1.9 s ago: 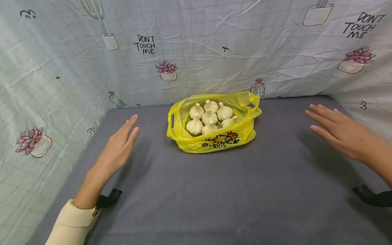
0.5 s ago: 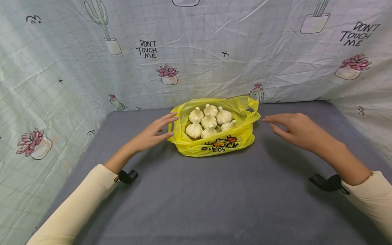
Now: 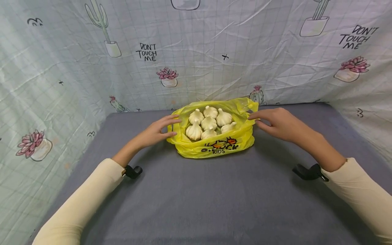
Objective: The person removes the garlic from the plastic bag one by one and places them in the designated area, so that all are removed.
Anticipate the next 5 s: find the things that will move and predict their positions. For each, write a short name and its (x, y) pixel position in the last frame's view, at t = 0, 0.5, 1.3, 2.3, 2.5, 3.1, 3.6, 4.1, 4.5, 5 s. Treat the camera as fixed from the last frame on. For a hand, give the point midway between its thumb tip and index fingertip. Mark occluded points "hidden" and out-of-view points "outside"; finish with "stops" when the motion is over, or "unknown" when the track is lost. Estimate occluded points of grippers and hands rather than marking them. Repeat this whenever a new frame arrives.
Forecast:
right hand: (252, 121) (237, 112) (221, 105) (220, 112) (222, 116) (221, 119) (221, 119) (223, 116) (224, 112) (227, 115)

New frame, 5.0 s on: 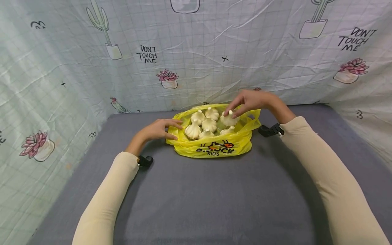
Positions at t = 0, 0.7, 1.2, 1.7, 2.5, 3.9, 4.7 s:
white garlic bulb: (229, 119) (244, 116) (258, 115) (270, 114) (277, 114) (279, 115) (277, 122)
right hand: (227, 116) (243, 115) (258, 113) (270, 111) (278, 110) (279, 110) (274, 116)

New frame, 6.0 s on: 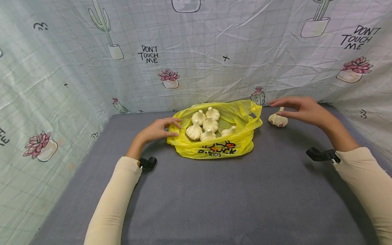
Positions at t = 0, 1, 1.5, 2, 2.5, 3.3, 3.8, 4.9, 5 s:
right hand: (273, 111) (242, 119) (228, 126) (219, 126) (216, 130) (219, 131) (223, 135) (212, 126) (212, 124)

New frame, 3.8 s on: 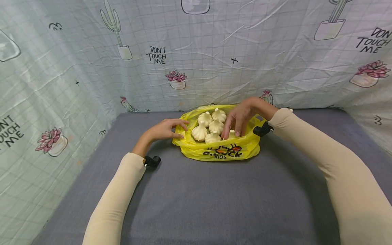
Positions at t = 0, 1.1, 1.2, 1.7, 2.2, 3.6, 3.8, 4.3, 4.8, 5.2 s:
white garlic bulb: (232, 135) (233, 132) (233, 131) (234, 123) (253, 123) (290, 127) (293, 127) (297, 127) (303, 124) (308, 122)
right hand: (229, 137) (218, 128) (218, 127) (225, 118) (247, 118) (287, 121) (289, 121) (292, 119) (300, 115) (307, 114)

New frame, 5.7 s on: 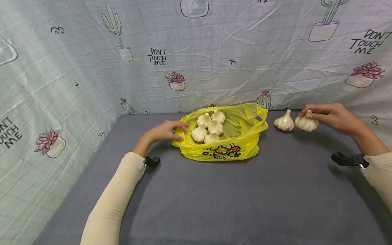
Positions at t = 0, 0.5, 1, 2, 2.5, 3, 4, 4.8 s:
right hand: (305, 115) (306, 113) (305, 116) (301, 118) (301, 110) (283, 107) (261, 118) (245, 120)

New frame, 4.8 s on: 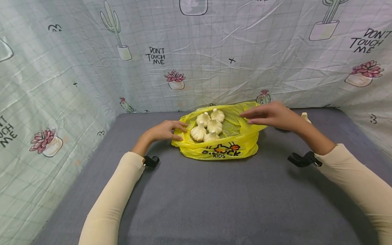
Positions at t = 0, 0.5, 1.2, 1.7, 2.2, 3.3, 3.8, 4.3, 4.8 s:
white garlic bulb: (214, 127) (214, 127) (214, 127) (214, 127) (214, 128) (215, 129) (220, 128) (226, 129) (228, 127)
right hand: (245, 120) (232, 123) (216, 119) (212, 123) (210, 121) (210, 125) (217, 125) (221, 123) (224, 122)

